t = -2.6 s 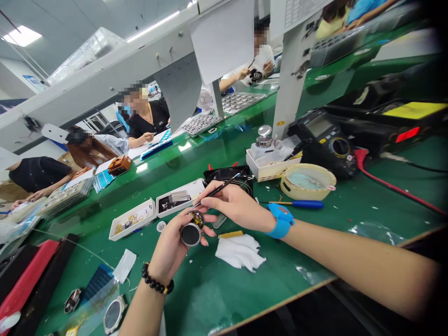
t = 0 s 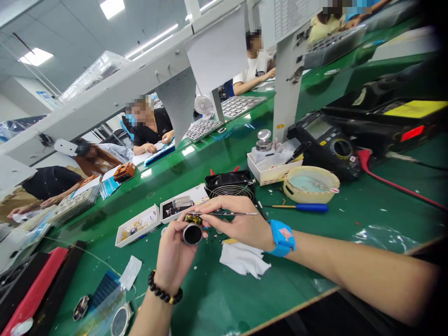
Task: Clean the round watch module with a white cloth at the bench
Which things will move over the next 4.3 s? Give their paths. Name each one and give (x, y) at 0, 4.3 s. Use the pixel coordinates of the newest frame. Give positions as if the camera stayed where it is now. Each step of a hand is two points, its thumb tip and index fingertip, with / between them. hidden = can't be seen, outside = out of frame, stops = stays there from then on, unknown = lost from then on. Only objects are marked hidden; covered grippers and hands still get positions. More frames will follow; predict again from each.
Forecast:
round smartwatch module: (193, 231) (201, 222)
left hand: (189, 221)/(195, 205) (198, 203)/(208, 199)
right hand: (205, 218)/(200, 214) (200, 241)/(200, 220)

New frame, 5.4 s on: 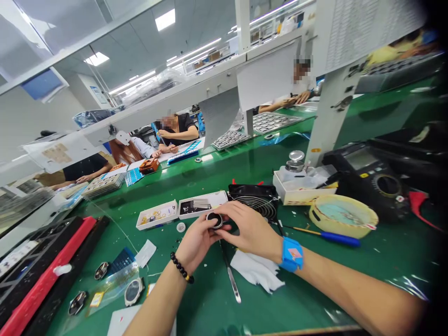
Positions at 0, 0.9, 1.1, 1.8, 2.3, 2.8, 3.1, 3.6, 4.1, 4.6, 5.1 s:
round smartwatch module: (215, 221) (218, 224) (215, 219) (219, 212) (221, 212) (222, 212) (223, 212) (222, 214) stops
left hand: (219, 219)/(221, 212) (227, 231)/(224, 217) (224, 224)/(219, 207) (225, 222)/(218, 203) (225, 223)/(219, 204) (226, 224)/(221, 205) (225, 224)/(221, 205) (222, 223)/(220, 206) (220, 222)/(221, 202) (220, 222)/(223, 203) (224, 225)/(226, 203)
right hand: (221, 228)/(213, 214) (232, 232)/(212, 215) (228, 232)/(212, 209) (227, 214)/(224, 213) (229, 209)/(227, 217) (225, 214)/(225, 220) (226, 217)/(227, 224) (224, 226)/(228, 225) (226, 223)/(225, 214) (226, 225)/(226, 214) (227, 230)/(227, 220)

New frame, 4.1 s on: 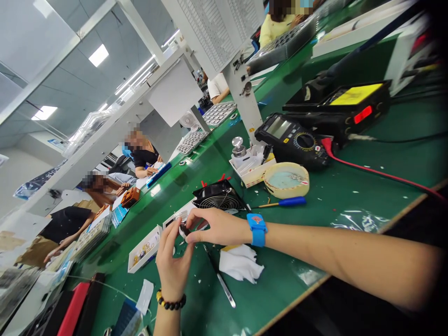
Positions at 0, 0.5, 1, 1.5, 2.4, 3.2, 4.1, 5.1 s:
left hand: (189, 239)/(181, 220) (188, 239)/(181, 221) (194, 239)/(185, 219) (189, 238)/(178, 222) (191, 239)/(180, 224) (188, 237)/(180, 224) (183, 239)/(183, 233) (187, 241)/(185, 238)
right hand: (186, 242)/(187, 230) (186, 243)/(186, 231) (190, 247)/(191, 236) (187, 241)/(185, 229) (189, 243)/(184, 227) (185, 243)/(182, 231) (191, 228)/(183, 227) (187, 236)/(187, 231)

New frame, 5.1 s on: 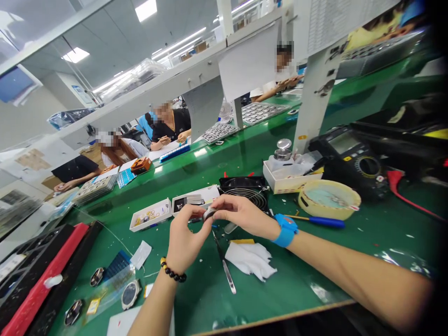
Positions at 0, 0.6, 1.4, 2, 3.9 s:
round smartwatch module: (209, 214) (164, 197) (160, 199) (206, 222) (188, 211)
left hand: (211, 219)/(209, 216) (166, 199)/(165, 200) (162, 199)/(160, 198) (208, 223)/(209, 207) (191, 210)/(187, 210)
right hand: (212, 215)/(211, 210) (206, 227)/(201, 223) (203, 229)/(195, 230) (213, 218)/(212, 209) (203, 231)/(195, 212)

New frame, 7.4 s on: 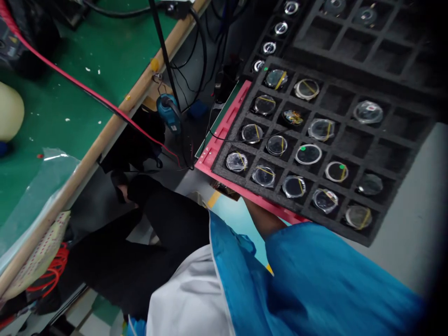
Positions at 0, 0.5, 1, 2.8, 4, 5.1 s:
small clear bag of yellow parts: hidden hidden (205, 204) (131, 261) (142, 257) (128, 260)

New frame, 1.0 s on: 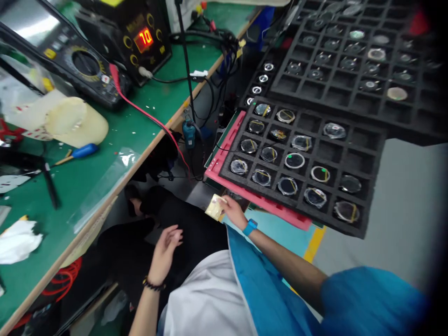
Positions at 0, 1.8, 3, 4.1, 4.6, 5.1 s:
small clear bag of yellow parts: (216, 207) (148, 259) (157, 257) (147, 255) stops
right hand: (212, 202)/(211, 203) (154, 261)/(157, 265) (159, 274)/(165, 275) (154, 251)/(156, 255) (156, 251)/(157, 255) (155, 251)/(150, 251)

